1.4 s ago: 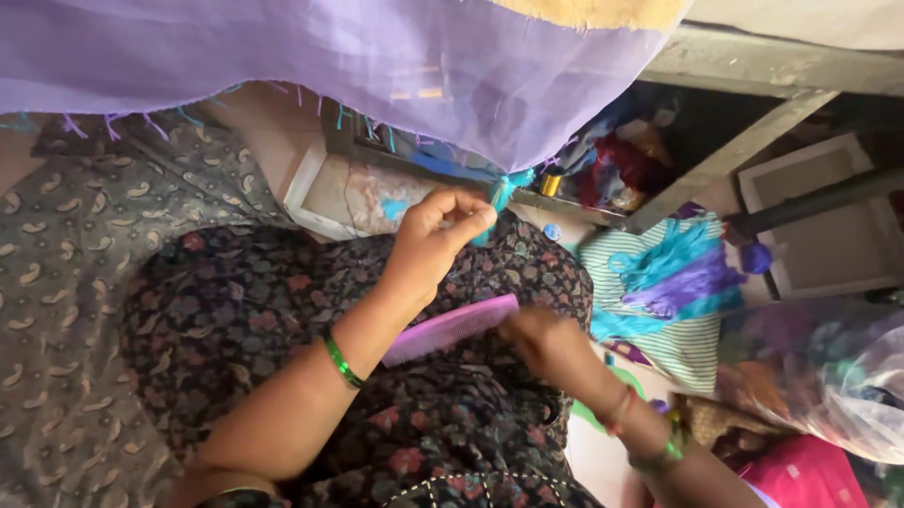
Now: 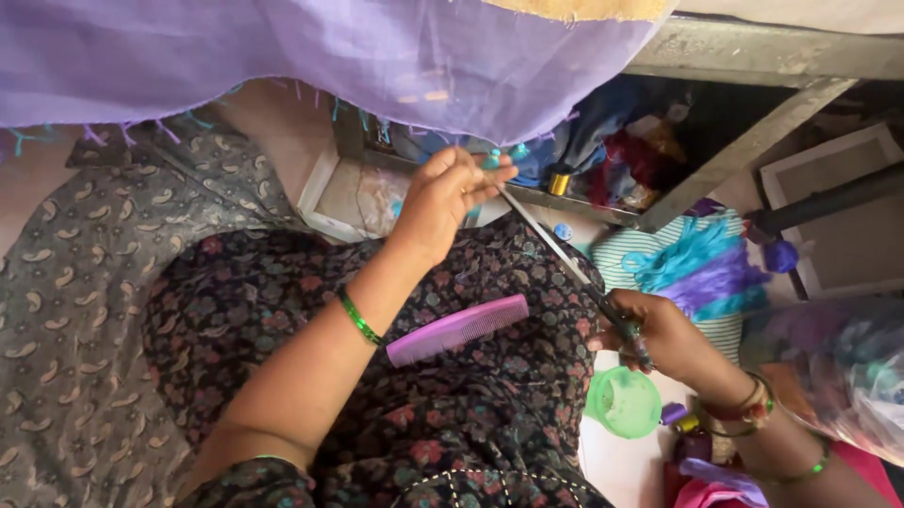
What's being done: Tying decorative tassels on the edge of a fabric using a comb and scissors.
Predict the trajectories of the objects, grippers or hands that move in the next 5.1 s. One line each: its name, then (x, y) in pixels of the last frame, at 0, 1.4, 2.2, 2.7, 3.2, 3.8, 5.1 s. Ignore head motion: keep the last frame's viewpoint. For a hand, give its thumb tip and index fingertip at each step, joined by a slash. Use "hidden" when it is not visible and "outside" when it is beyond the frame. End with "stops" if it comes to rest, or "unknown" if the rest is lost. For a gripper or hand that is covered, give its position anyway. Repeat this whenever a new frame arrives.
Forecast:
pink comb: (458, 329) (458, 329) (458, 329) (458, 329) (458, 329) (466, 319) (500, 247)
black-handled scissors: (582, 279) (561, 195) (515, 365) stops
turquoise thread bunch: (480, 190) (491, 190) (403, 303) (388, 293) (523, 184) (391, 249) (239, 251)
left hand: (474, 169)/(471, 171) (495, 174)/(503, 175) (390, 316)/(403, 323) (355, 296)/(371, 294) (385, 235)/(374, 229) (353, 239)/(361, 231) (207, 244)/(208, 237)
right hand: (593, 345)/(605, 336) (614, 238)/(612, 212) (554, 338)/(538, 342) (445, 278)/(428, 273) (514, 179)/(518, 165) (477, 312)/(469, 287) (542, 305)/(533, 297)

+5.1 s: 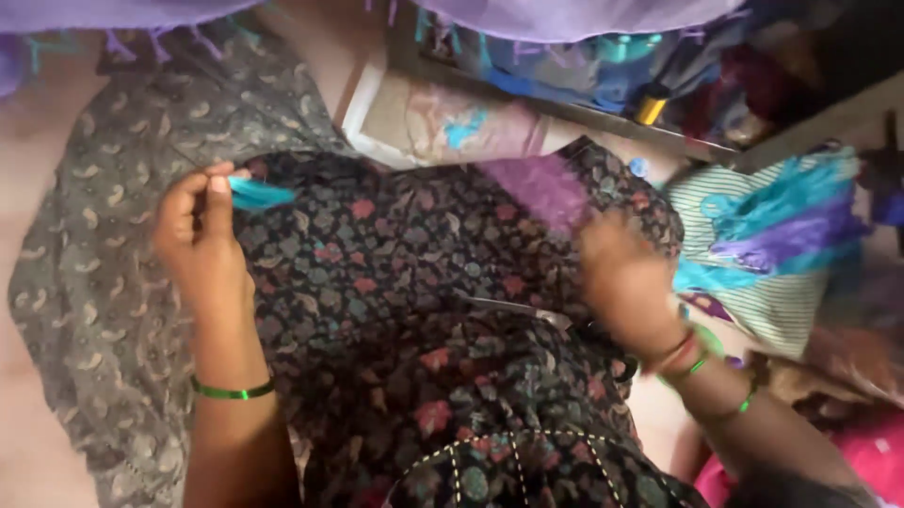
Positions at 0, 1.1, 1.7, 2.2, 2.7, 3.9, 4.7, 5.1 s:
pink comb: (548, 198) (613, 228) (742, 302) (758, 216) (749, 247) (613, 268) (633, 263) (614, 275)
turquoise thread bunch: (257, 193) (360, 165) (513, 130) (472, 118) (400, 154) hidden (644, 274) (636, 276)
left hand: (221, 185)/(222, 176) (328, 155)/(325, 147) (494, 128)/(497, 116) (429, 128)/(430, 115) (370, 145)/(369, 135) (395, 144)/(393, 134) (612, 275)/(611, 270) (587, 281)/(591, 280)
right hand: (589, 266)/(580, 256) (669, 295)/(665, 282) (736, 349)/(731, 337) (720, 265)/(726, 257) (734, 296)/(740, 301) (668, 325)/(670, 321) (672, 326)/(688, 313) (673, 331)/(675, 326)

